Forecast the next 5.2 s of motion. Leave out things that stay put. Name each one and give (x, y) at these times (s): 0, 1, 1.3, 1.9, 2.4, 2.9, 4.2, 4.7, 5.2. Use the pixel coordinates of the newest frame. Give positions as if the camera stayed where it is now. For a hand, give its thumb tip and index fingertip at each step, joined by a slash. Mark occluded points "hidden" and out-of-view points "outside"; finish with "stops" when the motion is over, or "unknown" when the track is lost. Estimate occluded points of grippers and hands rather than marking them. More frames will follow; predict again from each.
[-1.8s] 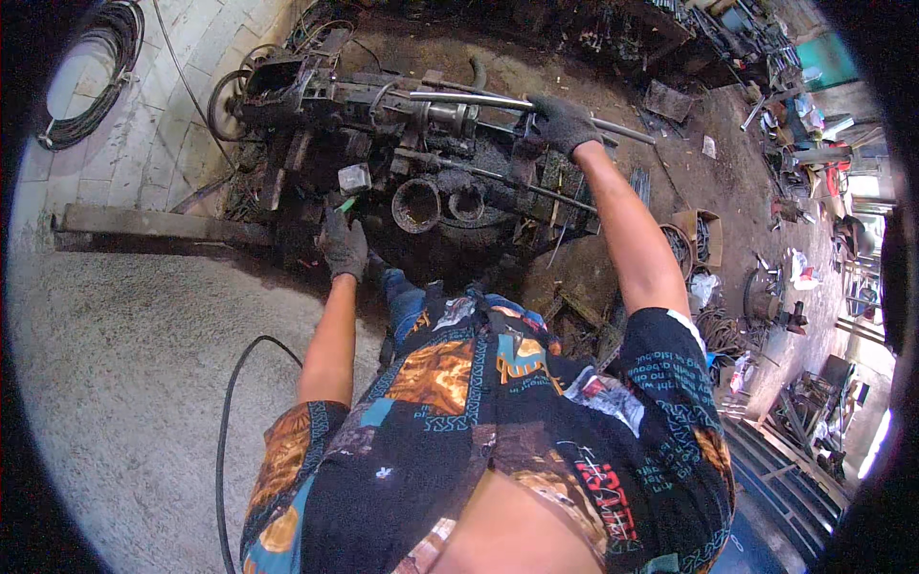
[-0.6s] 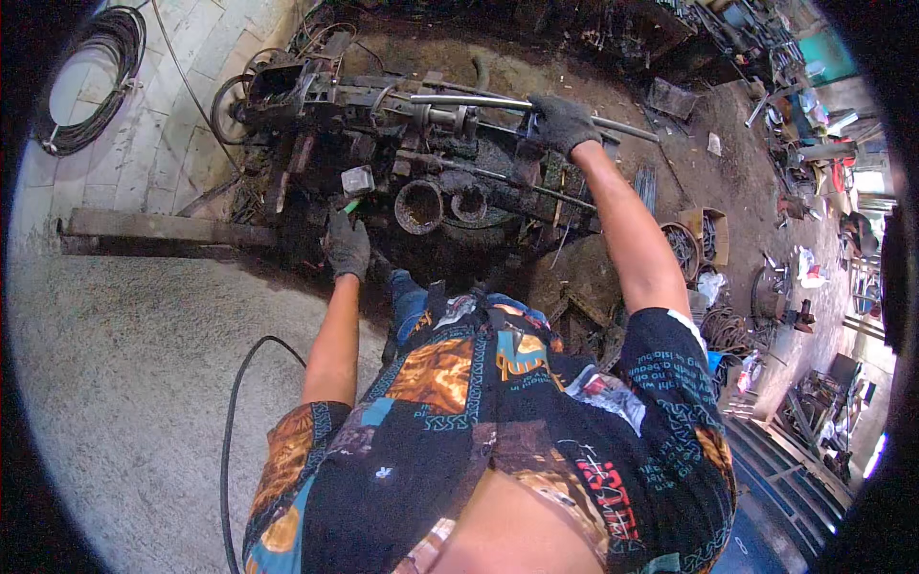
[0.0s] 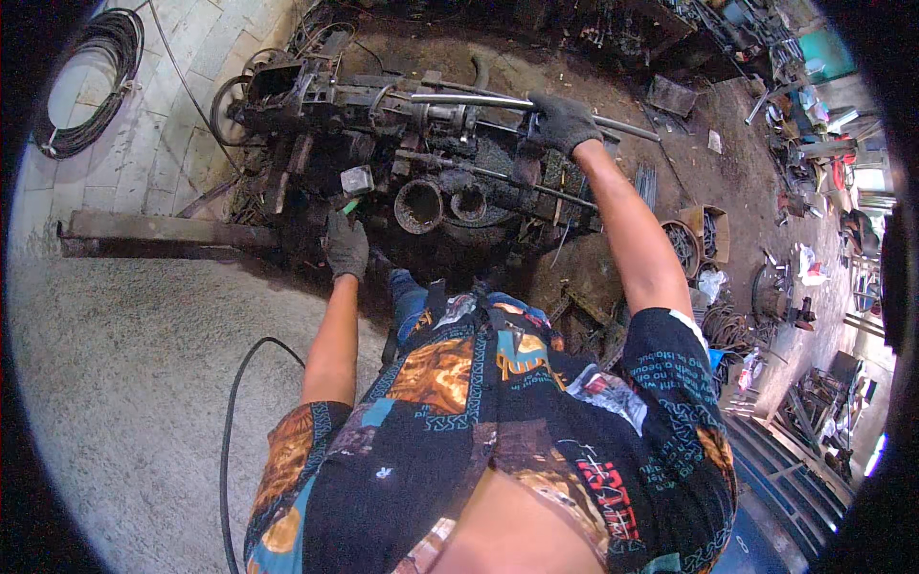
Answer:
long shiny steel handle bar: (537, 106) (541, 109) (539, 108) (541, 109) (544, 110) (546, 113) (547, 116) (551, 114) (531, 124)
left hand: (356, 223)/(339, 211) (355, 223)/(344, 213) (352, 225)/(342, 212) (354, 221)/(343, 212) (353, 221)/(342, 212) (353, 229)/(340, 218) (401, 155)/(401, 147) (454, 106)/(450, 92) (348, 117)/(343, 98)
right hand: (533, 128)/(534, 104) (539, 128)/(539, 109) (538, 126)/(540, 111) (538, 123)/(538, 109) (543, 125)/(542, 111) (542, 129)/(545, 111) (588, 158)/(594, 145) (607, 138)/(618, 135) (593, 109)/(598, 110)

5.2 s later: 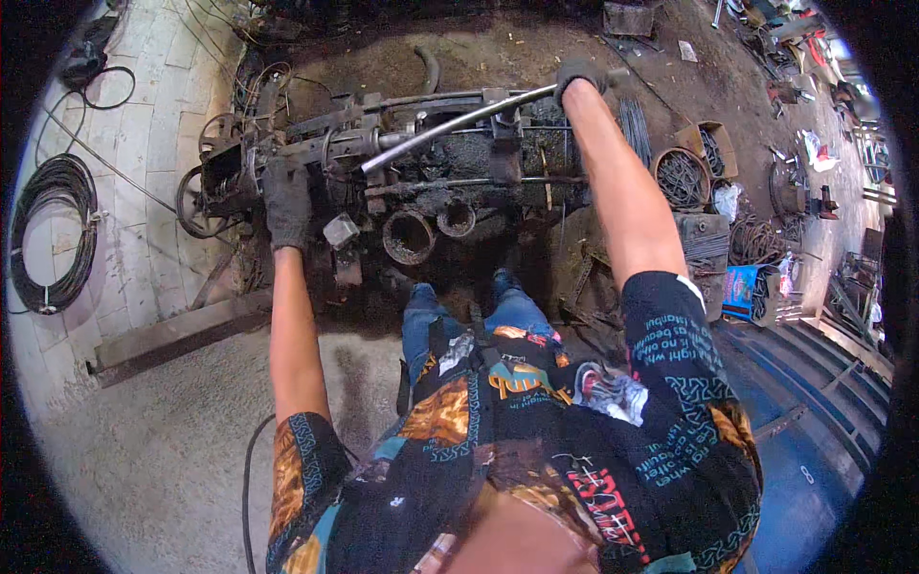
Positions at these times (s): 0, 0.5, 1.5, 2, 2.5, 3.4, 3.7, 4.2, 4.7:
long shiny steel handle bar: (497, 108) (504, 118) (514, 97) (522, 97) (492, 105) (492, 105) (496, 96) (497, 100) (501, 107)
short thin steel rod: hidden hidden hidden hidden hidden (647, 135) (565, 168) (560, 145) (539, 132)
left hand: (305, 174)/(293, 157) (268, 165)/(252, 154) (278, 169)/(260, 151) (287, 159)/(270, 149) (297, 170)/(277, 148) (337, 156)/(322, 132) (404, 155)/(395, 132) (426, 160)/(416, 138) (414, 130)/(409, 107)
right hand: (557, 71)/(562, 70) (398, 124)/(417, 126) (512, 112)/(508, 93) (536, 108)/(538, 99) (544, 137)/(545, 131) (661, 154)/(656, 147) (602, 186)/(596, 169) (553, 150)/(543, 136) (528, 134)/(519, 120)

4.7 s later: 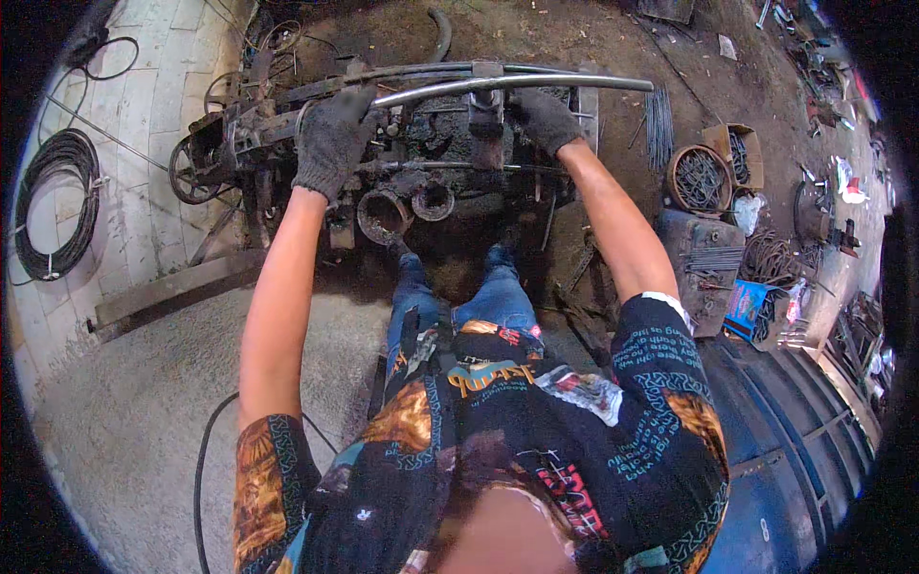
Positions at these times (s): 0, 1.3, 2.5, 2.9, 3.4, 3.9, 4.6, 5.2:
long shiny steel handle bar: (491, 83) (478, 79) (539, 80) (533, 101) (517, 81) (506, 80) (490, 87) (488, 85)
left hand: (376, 113)/(371, 89) (291, 124)/(284, 107) (281, 133)/(270, 111) (294, 131)/(284, 106) (307, 143)/(306, 117) (310, 134)/(306, 111) (378, 91)/(378, 76) (379, 92)/(374, 81)
right hand: (516, 114)/(508, 99) (576, 85)/(593, 71) (504, 88)/(514, 48) (502, 85)/(531, 77) (506, 97)/(530, 81) (483, 104)/(519, 84) (573, 97)/(555, 87) (551, 88)/(559, 101)

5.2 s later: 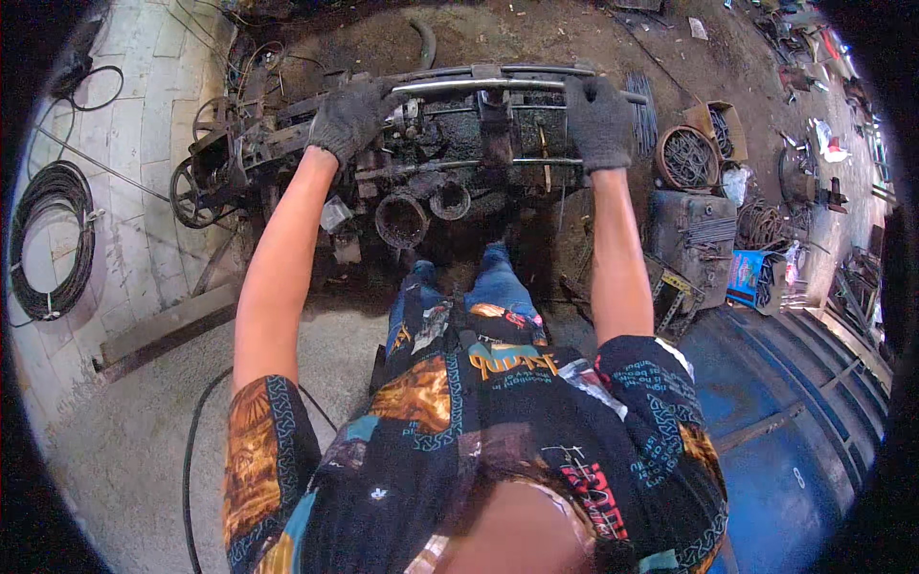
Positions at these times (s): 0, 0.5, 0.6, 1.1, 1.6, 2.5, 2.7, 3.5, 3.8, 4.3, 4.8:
long thin dark metal rod: hidden hidden hidden hidden hidden (565, 170) (580, 171) (316, 160) (207, 219) (198, 209) (221, 198)
spoked metal pulley wheel: (200, 191) (200, 191) (200, 191) (200, 191) (200, 191) (200, 191) (200, 191) (187, 195) (192, 176) (204, 178) (216, 167)
left hand: (397, 93)/(389, 84) (408, 89)/(391, 82) (407, 89)/(391, 80) (336, 129)/(324, 106) (334, 147)/(319, 118) (322, 151)/(307, 130) (314, 155)/(298, 134) (203, 182)/(187, 173) (198, 178)/(188, 169) (199, 179)/(194, 170) (211, 163)/(210, 153)
right hand: (560, 82)/(566, 94) (551, 98)/(576, 98) (552, 99)/(578, 100) (548, 101)/(576, 101) (516, 123)/(542, 111) (552, 183)/(564, 185) (575, 200)/(578, 195) (368, 181)/(372, 159) (252, 223)/(253, 202) (237, 207)/(241, 192) (258, 190)/(261, 177)

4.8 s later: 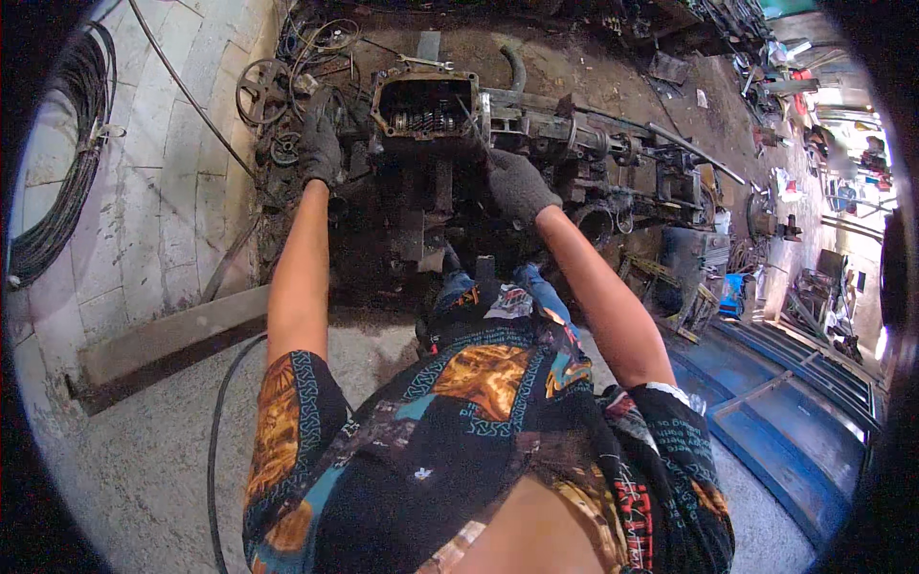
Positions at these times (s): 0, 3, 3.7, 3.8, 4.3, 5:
long thin dark metal rod: (491, 155) (490, 167) (535, 75) (550, 88) (506, 63) (499, 52)
spoked metal pulley wheel: (330, 126) (317, 131) (309, 138) (323, 130) stops
left hand: (325, 118)/(317, 107) (324, 151)/(305, 134) (317, 159)/(297, 144) (331, 153)/(313, 133) (324, 153)/(306, 137) (324, 155)/(315, 130)
right hand: (491, 163)/(482, 151) (453, 146)/(431, 125) (461, 97)/(462, 104) (470, 92)/(471, 99) (442, 98)/(448, 101) (439, 102)/(444, 97)

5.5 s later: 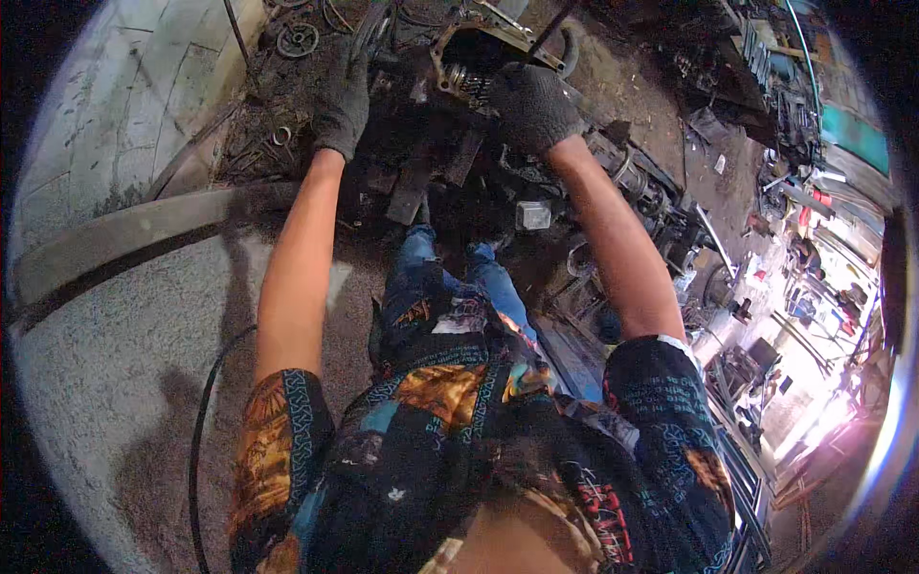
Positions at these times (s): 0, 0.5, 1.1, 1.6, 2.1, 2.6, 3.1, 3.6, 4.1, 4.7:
long thin dark metal rod: (554, 26) (556, 25) (548, 8) (545, 19) (587, 24) (639, 57) (647, 85) (629, 47) (548, 30) (597, 32)
right hand: (486, 85)/(495, 82) (498, 60)/(498, 60) (511, 60)/(510, 35) (507, 46)/(519, 52) (544, 38)/(548, 44) (554, 52)/(559, 56) (561, 57)/(558, 57) (524, 63)/(526, 61) (502, 52)/(511, 47) (510, 71)/(517, 77)

